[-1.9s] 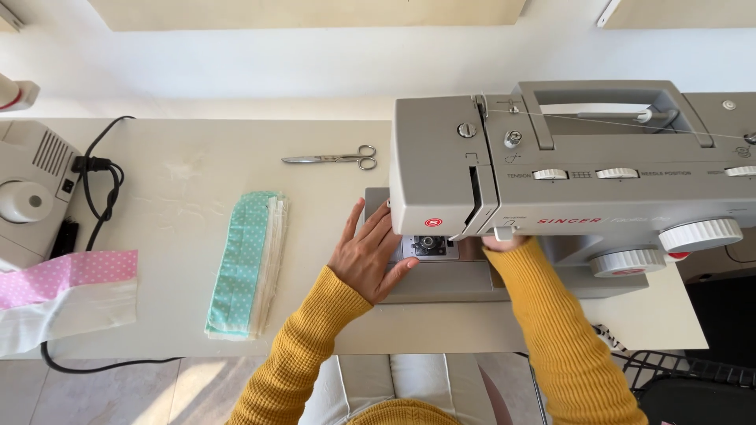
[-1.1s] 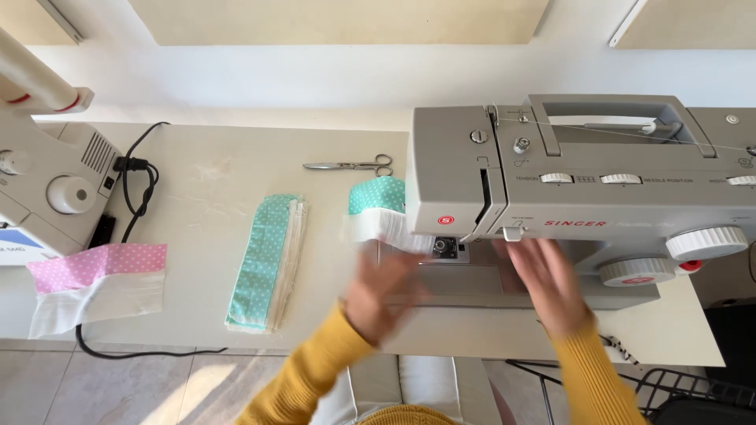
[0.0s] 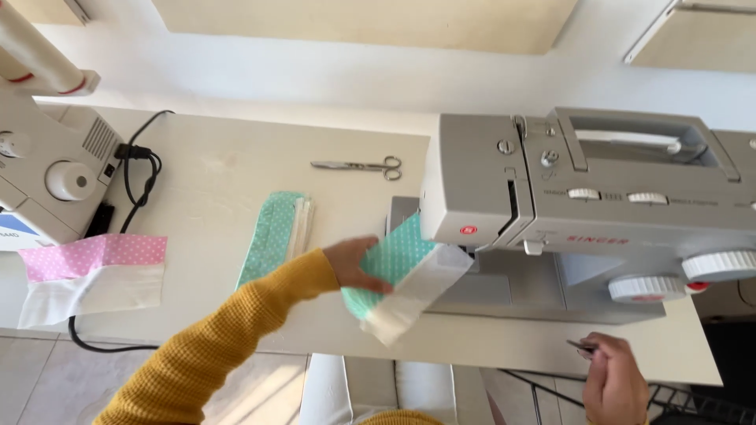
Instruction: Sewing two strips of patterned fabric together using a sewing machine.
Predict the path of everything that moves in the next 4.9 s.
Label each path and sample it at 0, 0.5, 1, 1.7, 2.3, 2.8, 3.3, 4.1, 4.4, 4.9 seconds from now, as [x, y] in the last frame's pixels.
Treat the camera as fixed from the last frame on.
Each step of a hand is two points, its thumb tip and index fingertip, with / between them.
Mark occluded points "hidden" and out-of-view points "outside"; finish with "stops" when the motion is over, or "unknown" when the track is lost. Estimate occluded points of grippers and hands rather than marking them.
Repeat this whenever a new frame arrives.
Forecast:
teal polka-dot and white fabric strip: [408, 274] [380, 255] [327, 284] [338, 296] [409, 288] [460, 278] stops
black thread snips: [585, 347] hidden hidden [406, 269] [473, 333] [502, 315] [405, 319] [414, 326] [494, 340] [500, 342]
left hand: [387, 290]/[382, 261] [383, 261]/[372, 254] [320, 287]/[315, 286] [329, 300]/[331, 298] [361, 317]/[367, 292] [368, 319]/[375, 314] [375, 333]/[375, 329] [348, 298]/[350, 294] [209, 172]/[204, 169] [386, 302]/[368, 307]

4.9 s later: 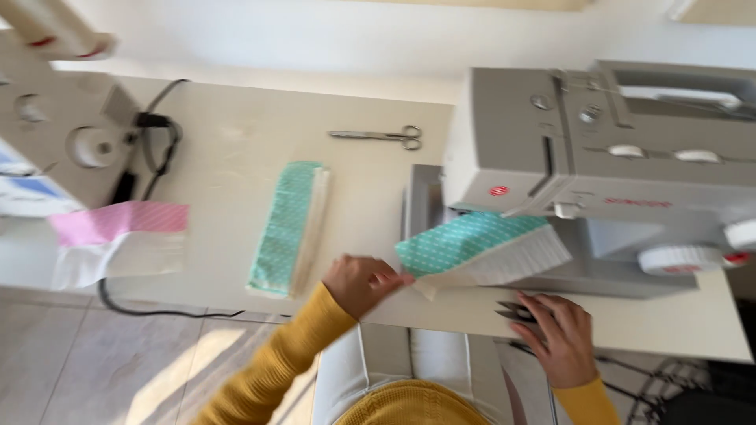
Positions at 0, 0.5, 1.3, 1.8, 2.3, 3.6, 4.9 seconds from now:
teal polka-dot and white fabric strip: [478, 250] [481, 305] outside hidden hidden hidden hidden
teal polka-dot and white fabric strip: [288, 229] [288, 229] [288, 229] [288, 229] [288, 220] [457, 298] [502, 324]
black thread snips: [520, 314] [558, 317] stops
left hand: [405, 272]/[386, 277] [440, 364]/[429, 371] [463, 387]/[476, 373] [390, 311]/[392, 305] [286, 270]/[276, 259] [445, 297]/[433, 285] [402, 183]/[409, 179]
right hand: [515, 324]/[523, 296] [517, 316]/[500, 295] outside [588, 295]/[589, 285] [537, 354]/[538, 345] [466, 287]/[476, 261] [515, 327]/[524, 319]

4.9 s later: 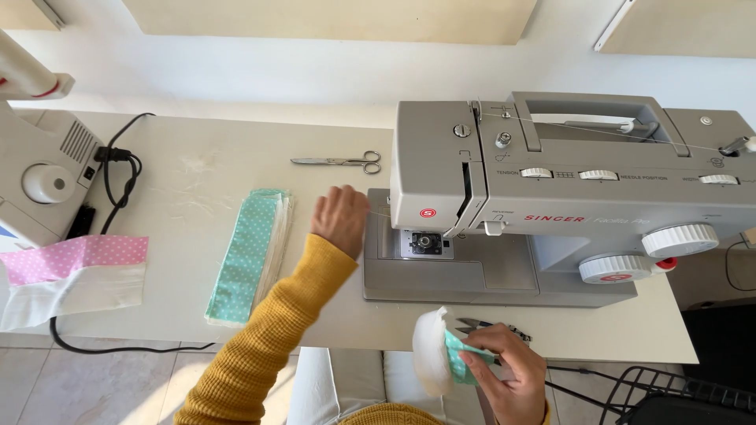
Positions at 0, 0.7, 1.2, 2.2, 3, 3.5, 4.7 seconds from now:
teal polka-dot and white fabric strip: [446, 351] [427, 347] [415, 332] [415, 299] [415, 296] [415, 295] [426, 273]
left hand: [353, 213]/[360, 209] [428, 358]/[429, 321] [416, 330]/[412, 313] [407, 284]/[405, 256] [392, 287]/[413, 247] [397, 279]/[411, 254] [404, 270]/[421, 241]
right hand: [462, 353]/[469, 344] [446, 333]/[448, 322] [438, 318]/[452, 293] [427, 285]/[424, 253] [430, 288]/[421, 261] [432, 290]/[419, 269] [438, 267]/[429, 244]

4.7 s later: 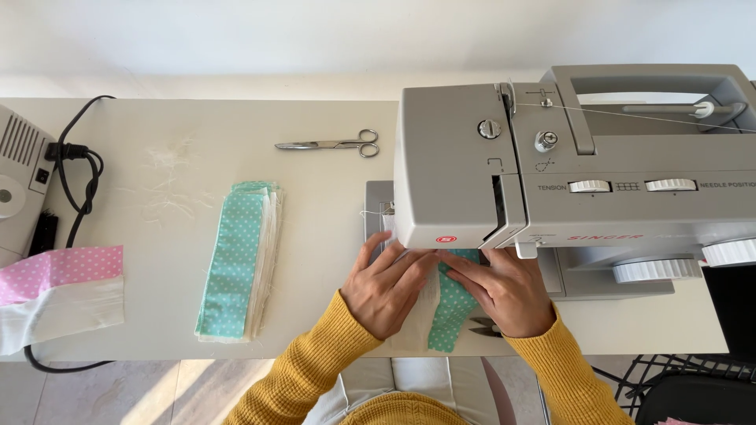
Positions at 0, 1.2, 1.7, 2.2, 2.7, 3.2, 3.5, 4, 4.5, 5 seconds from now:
teal polka-dot and white fabric strip: [439, 286] [439, 279] [439, 279] [440, 280] [440, 281] [438, 280] [437, 279] [439, 278] [438, 271] [439, 268]
left hand: [414, 283]/[432, 252] [428, 300]/[441, 268] [430, 299]/[441, 267] [430, 300]/[440, 270] [426, 295]/[432, 262] [424, 275]/[429, 250] [431, 275]/[432, 250] [434, 278]/[432, 253] [435, 277]/[428, 247] [437, 286]/[437, 253]
right hand: [452, 275]/[441, 251] [508, 223]/[509, 212] [502, 238]/[503, 231] [497, 227]/[499, 222] [485, 246]/[486, 241] [465, 285]/[439, 273] [468, 288]/[439, 275] [465, 288]/[439, 278] stops

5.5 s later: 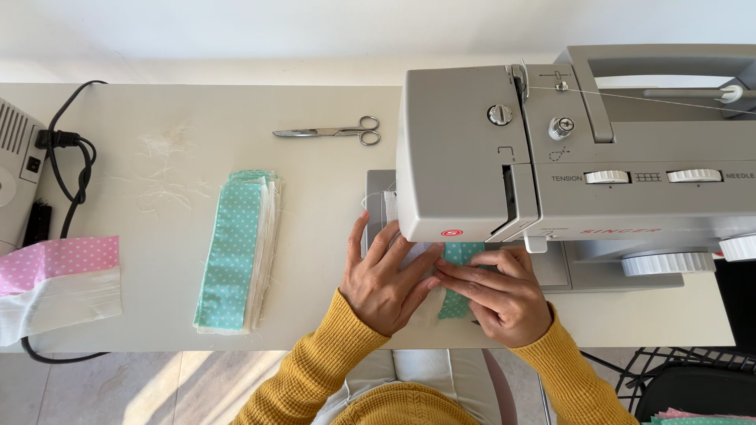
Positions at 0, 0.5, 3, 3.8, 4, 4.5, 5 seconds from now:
teal polka-dot and white fabric strip: [441, 255] [441, 253] hidden [448, 333] [448, 333] [421, 318] [419, 305]

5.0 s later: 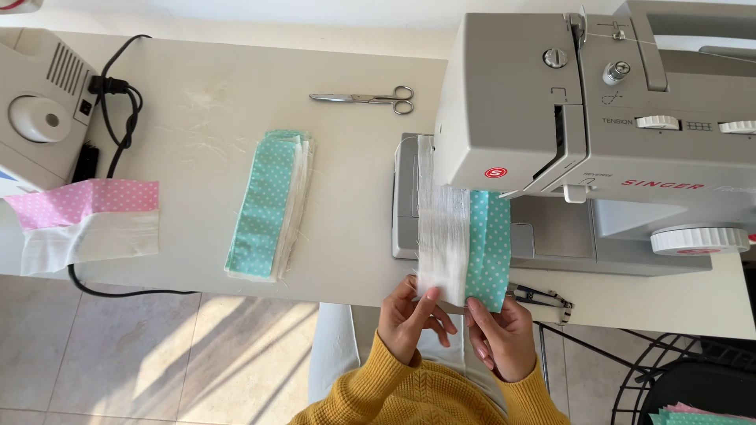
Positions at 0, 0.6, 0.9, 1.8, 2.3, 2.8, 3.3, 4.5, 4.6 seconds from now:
teal polka-dot and white fabric strip: [464, 230] [468, 234] [470, 232] [465, 238] [458, 239] [464, 233] [477, 212] [474, 199] [474, 198]
left hand: [432, 292]/[441, 287] [468, 298]/[465, 291] [457, 291]/[455, 284] [464, 301]/[453, 275] [441, 302]/[429, 279] [460, 243]/[462, 212] [461, 251]/[462, 221] stops
right hand: [476, 303]/[472, 316] [482, 308]/[479, 308] [482, 307]/[480, 308] [491, 313]/[504, 309] [470, 299]/[469, 289] [465, 296]/[468, 295] [466, 297]/[471, 294] [466, 281]/[470, 281] [466, 279]/[471, 279]

